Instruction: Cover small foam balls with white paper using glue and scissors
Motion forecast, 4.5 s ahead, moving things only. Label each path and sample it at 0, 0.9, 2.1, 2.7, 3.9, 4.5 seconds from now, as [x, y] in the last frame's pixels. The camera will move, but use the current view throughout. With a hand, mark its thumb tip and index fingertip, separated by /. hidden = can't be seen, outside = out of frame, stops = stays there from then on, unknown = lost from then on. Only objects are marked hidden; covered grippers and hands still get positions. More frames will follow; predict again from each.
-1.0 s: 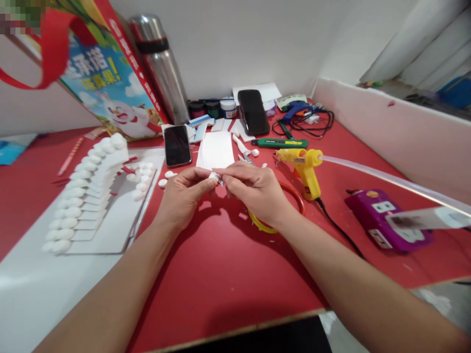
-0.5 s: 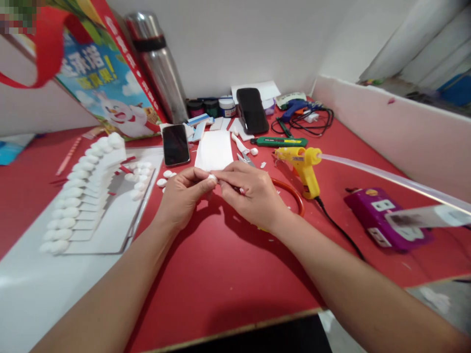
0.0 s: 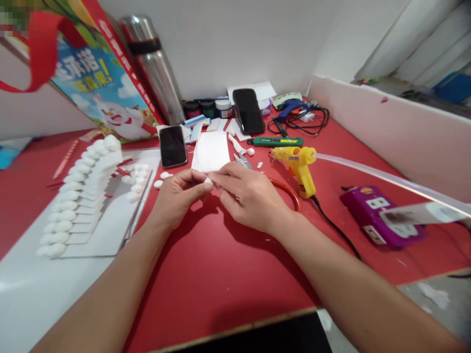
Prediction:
yellow hot glue gun: [297, 164] [297, 164] [297, 164] [297, 164] [295, 158] [262, 181]
left hand: [213, 185]/[209, 182] [220, 186]/[217, 179] [219, 185]/[217, 175] [218, 182]/[218, 176] [215, 175]/[213, 173] [217, 179]/[216, 175]
right hand: [221, 186]/[208, 181] [210, 177]/[204, 183] [223, 174]/[220, 180] [227, 171]/[226, 175] [275, 164]/[273, 179] [250, 183]/[258, 210]

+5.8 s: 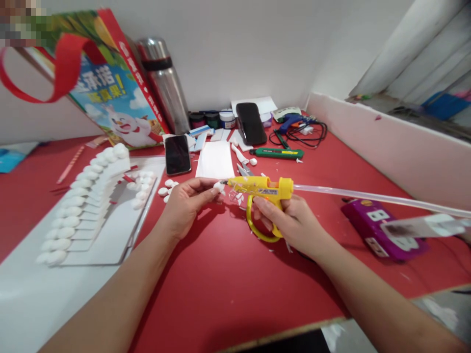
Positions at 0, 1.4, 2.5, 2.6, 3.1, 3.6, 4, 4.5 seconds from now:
yellow hot glue gun: [266, 194] [303, 172] stops
left hand: [222, 190]/[219, 182] [222, 192]/[224, 181] [220, 192]/[217, 186] [220, 193]/[218, 185] [223, 193]/[222, 187] [224, 191]/[223, 188] [219, 186]/[218, 192] [218, 179]/[219, 187]
right hand: [255, 197]/[258, 218] [288, 177]/[299, 185] [243, 174]/[228, 169] [239, 180]/[229, 175] [239, 187]/[225, 183] [236, 188]/[223, 184] [233, 189]/[221, 188] [219, 200]/[216, 191]

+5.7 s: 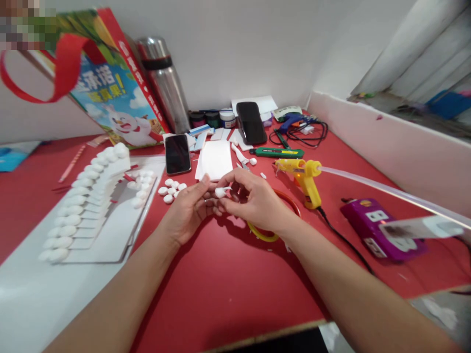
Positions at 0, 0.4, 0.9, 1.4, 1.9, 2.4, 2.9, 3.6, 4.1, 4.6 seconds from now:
scissors with yellow and red handles: [269, 212] [269, 212] [261, 202] [271, 216] [258, 230] [257, 229] [255, 228] [260, 229] [277, 220] [273, 209]
left hand: [212, 175]/[224, 188] [222, 190]/[223, 182] [220, 192]/[220, 182] [219, 191]/[219, 181] [220, 193]/[217, 184] [226, 194]/[225, 188] [224, 193]/[224, 187] [226, 196]/[224, 189] [223, 197]/[227, 184] [221, 192]/[221, 194]
right hand: [223, 200]/[220, 189] [234, 190]/[232, 173] [259, 210]/[266, 194] [258, 219]/[264, 197] [239, 249]/[255, 207] [233, 245]/[251, 206] [236, 237]/[251, 208] [254, 231]/[254, 214] [260, 221]/[273, 204] [270, 204]/[278, 199]

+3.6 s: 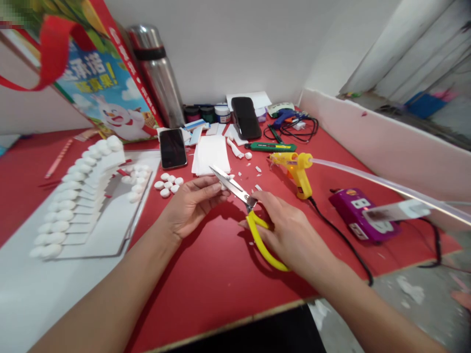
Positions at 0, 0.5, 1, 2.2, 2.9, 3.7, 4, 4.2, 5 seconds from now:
small foam ball wrapped in white paper: [224, 183] [223, 183] [219, 182] [223, 185] [220, 185] [217, 178] [214, 178] [215, 177] [218, 179]
scissors with yellow and red handles: [258, 217] [273, 207] [269, 199] [259, 219] [258, 219] [256, 198] [255, 204] stops
left hand: [225, 186]/[222, 180] [222, 187]/[225, 176] [220, 182]/[220, 185] [224, 194]/[225, 183] [223, 192]/[223, 187] [220, 180]/[218, 176] [218, 176]/[213, 176] [214, 173]/[216, 177] [218, 180]/[222, 177]
right hand: [251, 220]/[251, 205] [257, 210]/[268, 194] [266, 195]/[273, 191] [235, 243]/[249, 195] [240, 231]/[249, 197] [253, 195]/[259, 196] [216, 179]/[212, 176] [217, 179]/[213, 178] [218, 178]/[217, 185]

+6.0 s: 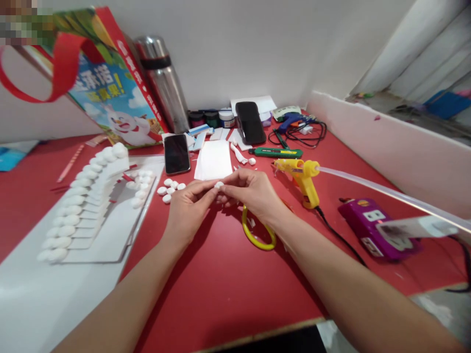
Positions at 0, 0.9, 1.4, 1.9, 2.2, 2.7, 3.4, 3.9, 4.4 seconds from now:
scissors with yellow and red handles: [258, 215] [258, 215] [258, 215] [258, 215] [258, 215] [258, 215] [258, 215] [262, 208] [269, 229]
left hand: [223, 187]/[223, 181] [219, 183]/[221, 189] [215, 180]/[218, 177] [222, 185]/[221, 181] [223, 187]/[224, 180] [224, 189]/[226, 183] [219, 186]/[217, 182] [218, 186]/[220, 185] [222, 191]/[223, 187]
right hand: [214, 187]/[222, 186] [224, 184]/[220, 174] [223, 181]/[225, 176] [224, 184]/[227, 178] [222, 184]/[224, 181] [227, 184]/[224, 188] [240, 189]/[246, 184] [271, 217]/[272, 206] [245, 239]/[260, 210]

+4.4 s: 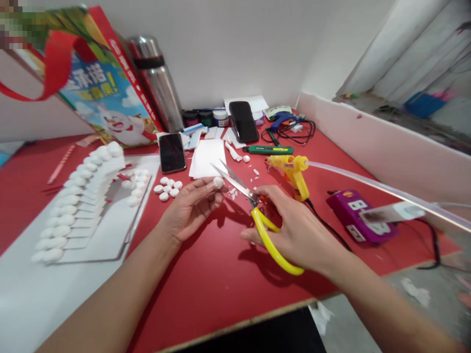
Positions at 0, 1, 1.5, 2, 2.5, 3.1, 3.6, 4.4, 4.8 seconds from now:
small foam ball wrapped in white paper: [219, 182] [219, 184] [219, 184] [223, 188] stops
scissors with yellow and red handles: [263, 219] [257, 219] [265, 212] [264, 201] [260, 203] [263, 211] stops
left hand: [218, 186]/[220, 183] [220, 189]/[221, 185] [218, 189]/[220, 182] [226, 197]/[220, 185] [228, 197]/[222, 190] [228, 196]/[224, 190] [225, 187]/[223, 184] stops
right hand: [242, 230]/[255, 203] [241, 224]/[251, 203] [253, 211]/[263, 198] [256, 202]/[264, 191] [259, 202]/[264, 195] [235, 180]/[238, 190] [221, 188]/[227, 187] stops

